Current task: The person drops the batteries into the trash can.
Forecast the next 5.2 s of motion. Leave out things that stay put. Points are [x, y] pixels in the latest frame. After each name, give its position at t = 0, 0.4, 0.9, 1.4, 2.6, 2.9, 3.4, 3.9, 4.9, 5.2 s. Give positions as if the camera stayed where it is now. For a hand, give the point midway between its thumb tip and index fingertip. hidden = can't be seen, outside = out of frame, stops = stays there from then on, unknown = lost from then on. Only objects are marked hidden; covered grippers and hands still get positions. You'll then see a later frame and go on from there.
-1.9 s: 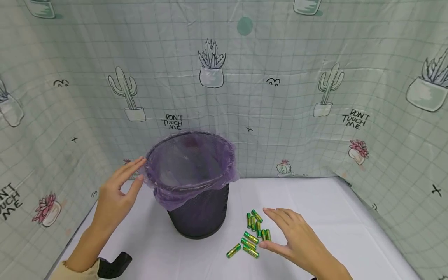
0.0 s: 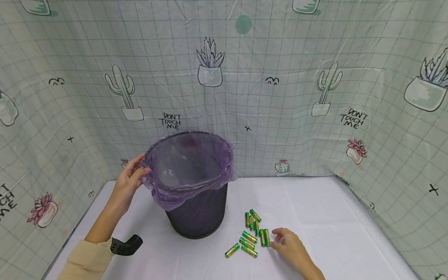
black mesh trash can with purple liner: [190, 184] [198, 186] [203, 187] [203, 188] [209, 188] stops
green and gold battery: [267, 237] [267, 237] [266, 237] [267, 236] [276, 209] [273, 194] [246, 176] [227, 186] hidden hidden
left hand: [149, 159] [156, 161] [161, 163] [161, 164] [168, 165] stops
right hand: [271, 236] [271, 239] [269, 242] [271, 243] [281, 214] [280, 200] [257, 179] [231, 184] [245, 181] [259, 185]

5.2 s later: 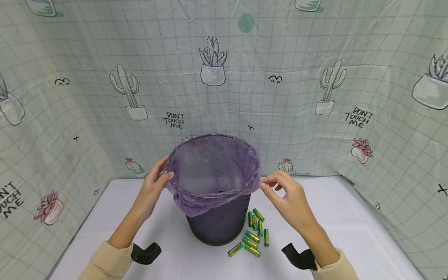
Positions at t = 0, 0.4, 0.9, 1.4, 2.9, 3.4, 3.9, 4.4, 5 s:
green and gold battery: [266, 237] [266, 237] [266, 237] [266, 237] [266, 237] [267, 236] [270, 234] [276, 220] [274, 192]
right hand: [262, 184] [270, 191] [274, 203] [272, 218] [269, 240] [270, 240] [273, 237] [277, 222] [274, 195]

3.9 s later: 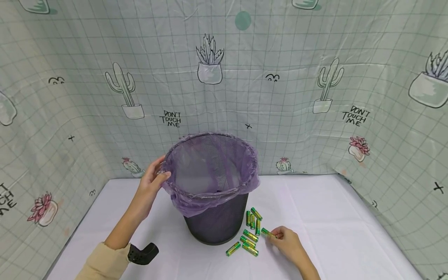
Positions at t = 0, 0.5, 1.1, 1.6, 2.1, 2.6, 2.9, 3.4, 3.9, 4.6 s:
green and gold battery: [267, 233] [274, 219] [271, 191] [245, 178] [230, 178] hidden hidden hidden hidden hidden
right hand: [271, 236] [274, 220] [271, 194] [248, 182] [230, 183] [229, 183] [237, 182] [259, 188] [262, 198] [262, 208]

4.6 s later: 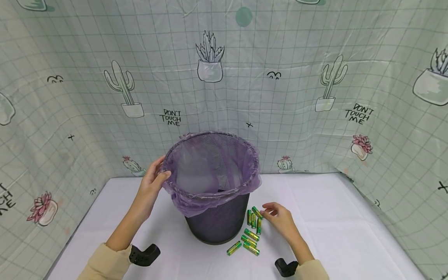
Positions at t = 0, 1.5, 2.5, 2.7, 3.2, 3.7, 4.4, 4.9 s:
green and gold battery: [257, 213] [257, 212] [260, 212] [262, 215] [264, 201] [263, 190] [245, 180] [233, 178]
right hand: [263, 208] [263, 217] [265, 212] [266, 210] [267, 198] [268, 189] [248, 179] [234, 179]

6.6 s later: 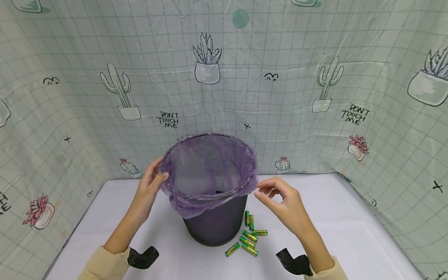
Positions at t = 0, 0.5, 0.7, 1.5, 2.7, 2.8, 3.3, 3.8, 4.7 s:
green and gold battery: [260, 233] [260, 233] [260, 233] [260, 233] [260, 233] [260, 233] [261, 233] [260, 231] [263, 222]
right hand: [258, 191] [264, 204] [264, 208] [265, 224] [266, 232] [266, 232] [266, 233] [267, 233] [269, 222]

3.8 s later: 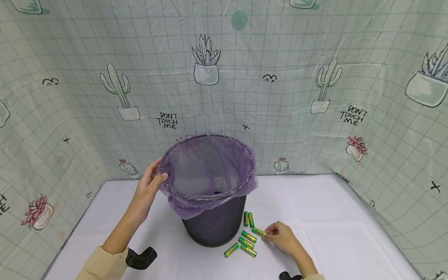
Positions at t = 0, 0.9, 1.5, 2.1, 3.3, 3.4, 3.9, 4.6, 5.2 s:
green and gold battery: [259, 232] [262, 222] [263, 206] [259, 192] [210, 189] [206, 189] hidden hidden hidden
right hand: [266, 233] [268, 222] [269, 206] [266, 193] [211, 191] [207, 191] [212, 189] [249, 192] [256, 209]

